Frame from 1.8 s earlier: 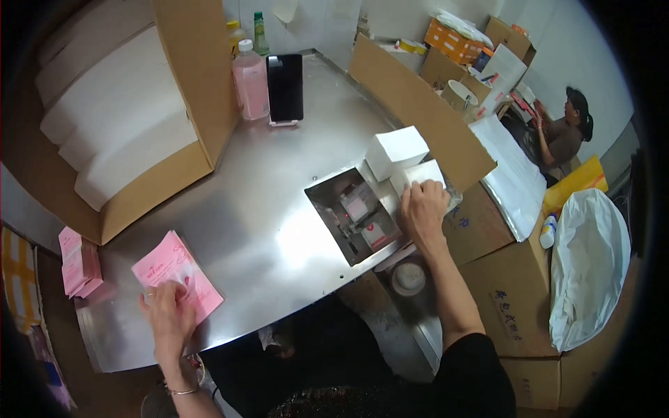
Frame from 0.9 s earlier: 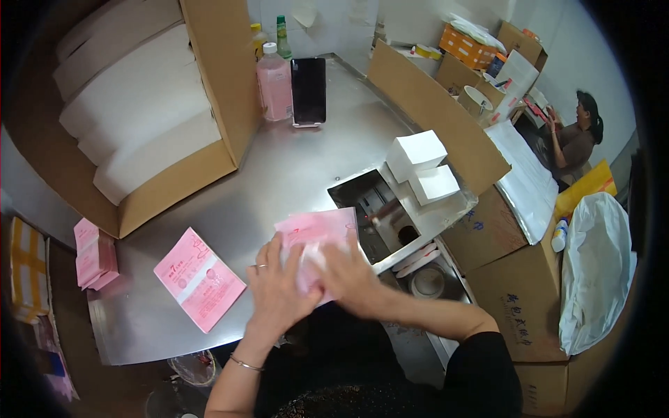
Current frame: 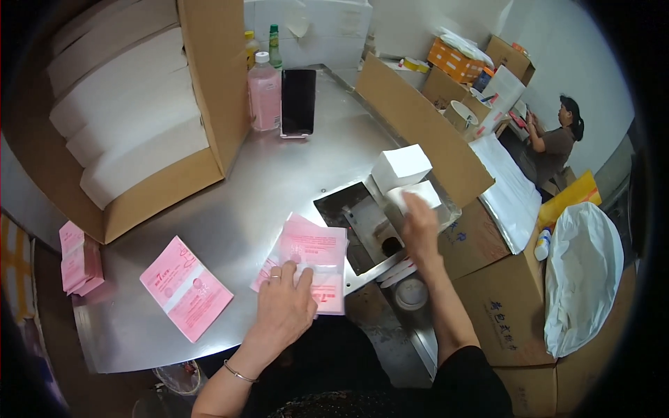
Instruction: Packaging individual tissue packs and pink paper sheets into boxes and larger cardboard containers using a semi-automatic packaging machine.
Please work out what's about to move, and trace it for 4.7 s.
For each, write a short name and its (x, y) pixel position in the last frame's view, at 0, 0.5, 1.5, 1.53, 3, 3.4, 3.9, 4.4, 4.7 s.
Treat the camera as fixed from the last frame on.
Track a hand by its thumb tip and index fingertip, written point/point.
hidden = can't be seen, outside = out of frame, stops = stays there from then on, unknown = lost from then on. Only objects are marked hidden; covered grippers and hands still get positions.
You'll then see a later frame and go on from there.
pink printed plastic wrapper: (315, 270) (326, 235) hidden hidden hidden hidden hidden hidden hidden
pink printed plastic wrapper: (282, 254) (295, 259) (299, 267) (297, 268) (307, 246) (348, 239) (376, 234) hidden hidden
pink printed plastic wrapper: (186, 288) (186, 288) (186, 288) (186, 288) (186, 288) (186, 288) (229, 267) (311, 270) (303, 253)
short stack of white tissues: (414, 200) (417, 202) (417, 202) (417, 202) (417, 202) (417, 202) (417, 199) (405, 213) (405, 213)
left hand: (308, 295)/(300, 271) (295, 295)/(284, 258) (304, 295)/(291, 262) (306, 294)/(292, 260) (312, 292)/(311, 247) (249, 317)/(253, 311) (236, 300)/(235, 287) (310, 298)/(310, 278) (310, 288)/(292, 247)
right hand: (406, 215)/(401, 198) (329, 234)/(322, 221) (311, 304)/(299, 287) (309, 293)/(298, 276) (305, 257)/(301, 243) (355, 234)/(356, 229) (406, 206)/(409, 209) (364, 242)/(356, 226) (293, 272)/(289, 260)

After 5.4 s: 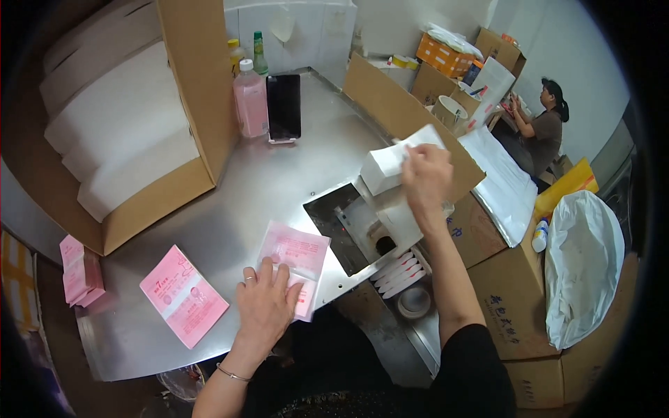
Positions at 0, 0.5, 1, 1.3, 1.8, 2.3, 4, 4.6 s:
pink printed plastic wrapper: (292, 270) (290, 268) (296, 269) (308, 240) (364, 230) hidden hidden hidden
pink printed plastic wrapper: (184, 296) (184, 296) (184, 296) (184, 296) (184, 296) (184, 296) (179, 278) (285, 252)
tall stack of white tissues: (385, 170) (385, 170) (385, 170) (385, 170) (385, 170) (385, 170) (395, 183) (400, 184)
left hand: (300, 289)/(281, 272) (297, 285)/(278, 267) (286, 297)/(275, 269) (292, 304)/(284, 264) (299, 364)/(294, 360) (268, 330)/(266, 329) (184, 301)/(182, 297) (301, 289)/(281, 256)
right hand: (407, 160)/(408, 149) (379, 168)/(382, 163) (303, 314)/(287, 304) (303, 241)/(303, 236) (314, 289)/(309, 281) (292, 315)/(302, 294) (391, 187)/(392, 182) (290, 278)/(281, 263)

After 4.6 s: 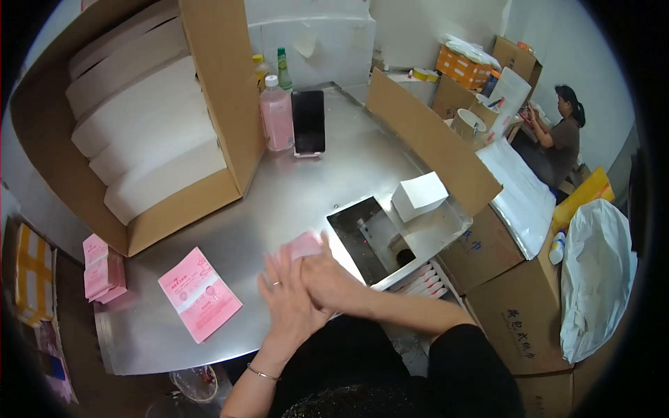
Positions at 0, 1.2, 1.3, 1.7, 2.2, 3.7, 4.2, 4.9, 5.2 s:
pink printed plastic wrapper: (305, 261) (342, 247) (363, 241) (382, 244) hidden hidden hidden hidden hidden
pink printed plastic wrapper: (200, 294) (200, 294) (200, 294) (199, 289) (299, 276) (322, 278) (373, 243) hidden hidden
pink printed plastic wrapper: hidden hidden hidden hidden (195, 299) (195, 299) (195, 294) (314, 274) (294, 280)
left hand: (320, 298)/(301, 265) (297, 309)/(294, 271) (291, 318)/(293, 300) (200, 315)/(196, 304) (299, 299)/(305, 289) (320, 306)/(316, 264) (204, 317)/(198, 304) (317, 307)/(311, 277) (309, 298)/(298, 270)
right hand: (310, 287)/(301, 272) (344, 246)/(342, 239) (363, 249)/(362, 243) (410, 200)/(415, 200) (418, 197)/(419, 193) (322, 292)/(314, 279) (389, 222)/(389, 208) (339, 292)/(328, 277) (326, 283)/(320, 270)

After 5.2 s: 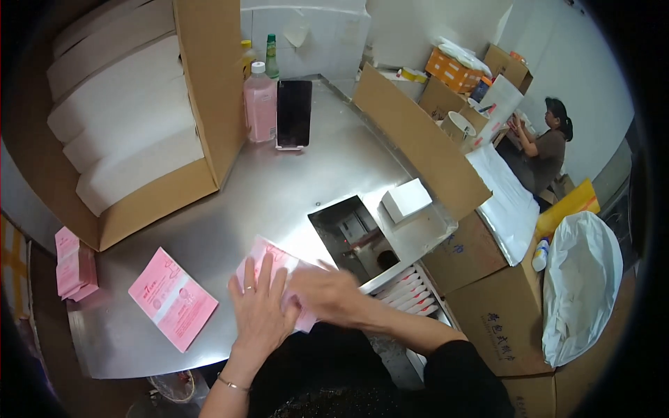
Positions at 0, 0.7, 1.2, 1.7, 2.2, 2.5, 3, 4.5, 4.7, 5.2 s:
pink printed plastic wrapper: (277, 282) (292, 277) (295, 269) (359, 254) (359, 254) hidden hidden hidden hidden hidden
pink printed plastic wrapper: (174, 299) (174, 299) (174, 299) (172, 294) (306, 278) (298, 271) (287, 278) (372, 244) hidden hidden
pink printed plastic wrapper: hidden hidden hidden hidden (176, 301) (176, 301) (176, 301) (206, 283) (308, 282) (279, 280)
tall stack of white tissues: (406, 200) (409, 201) (403, 205) (401, 204) (405, 203) (405, 203) (406, 203) (401, 204) (403, 214) (403, 214)
left hand: (291, 300)/(281, 270) (305, 298)/(280, 287) (306, 306)/(299, 264) (181, 325)/(178, 314) (300, 312)/(304, 289) (308, 305)/(288, 266) (302, 298)/(278, 272) (218, 316)/(218, 293) (298, 316)/(299, 291) (282, 303)/(272, 271)
right hand: (309, 284)/(303, 271) (401, 209)/(400, 199) (300, 273)/(297, 260) (386, 218)/(389, 213) (387, 220)/(381, 204) (300, 291)/(294, 276) (396, 208)/(400, 205) (399, 215)/(399, 210) (351, 248)/(344, 227) (347, 246)/(343, 240)

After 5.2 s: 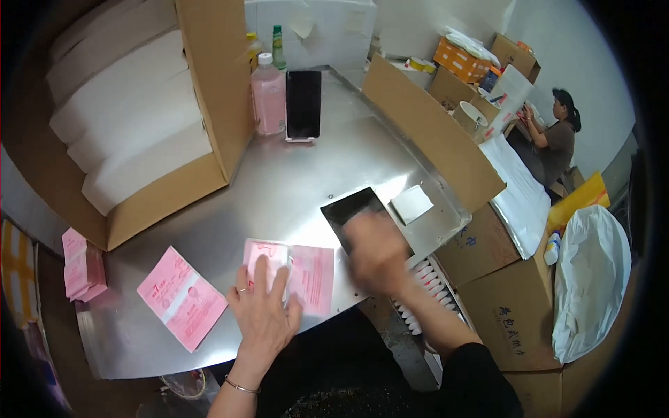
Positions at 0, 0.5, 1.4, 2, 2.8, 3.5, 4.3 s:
pink printed plastic wrapper: (289, 277) (278, 294) stops
long row of white tissues: (145, 170) (145, 170) (149, 164) (151, 161) (135, 200) (256, 182) (247, 195)
left hand: (292, 301)/(281, 268) (306, 317)/(270, 288) (131, 196)/(100, 194) (133, 192)/(101, 190) (105, 256)/(63, 237) (211, 214)/(181, 190) (222, 251)/(175, 217)
right hand: (359, 241)/(354, 235) (366, 200)/(365, 182) (183, 149)/(210, 121) (184, 151)/(199, 117) (205, 188)/(218, 146) (309, 174)/(317, 149) (360, 177)/(369, 159)

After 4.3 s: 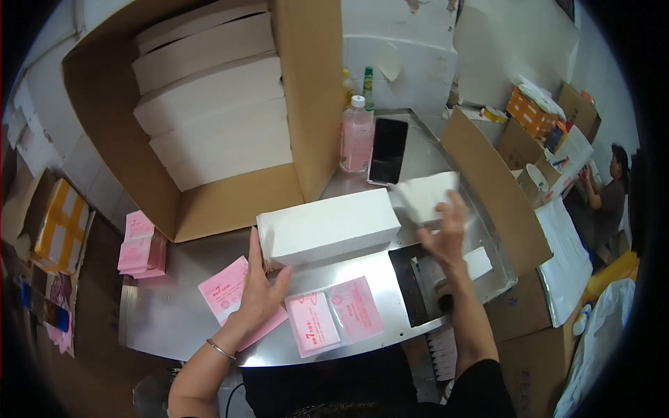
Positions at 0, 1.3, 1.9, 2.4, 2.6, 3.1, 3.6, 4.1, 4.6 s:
tall stack of white tissues: (477, 262) (477, 262) (475, 258) (479, 203) (472, 206) (474, 279) (484, 225) stops
long row of white tissues: (328, 227) (301, 219) (406, 203) (411, 203) (419, 202) (464, 214) (463, 208) stops
left hand: (292, 271)/(252, 230) (305, 223)/(262, 207) (298, 249)/(282, 216) (351, 204)/(355, 206) (368, 199)/(371, 203) (428, 174)/(417, 168) (362, 330)/(369, 310) (334, 330)/(322, 309) (349, 321)/(334, 305)
right hand: (427, 226)/(438, 211) (315, 248)/(325, 218) (437, 255)/(452, 238) (480, 205)/(478, 201) (472, 212)/(467, 213) (477, 279)/(469, 281) (485, 238)/(485, 228) (465, 233)/(470, 234) (472, 235)/(475, 224)

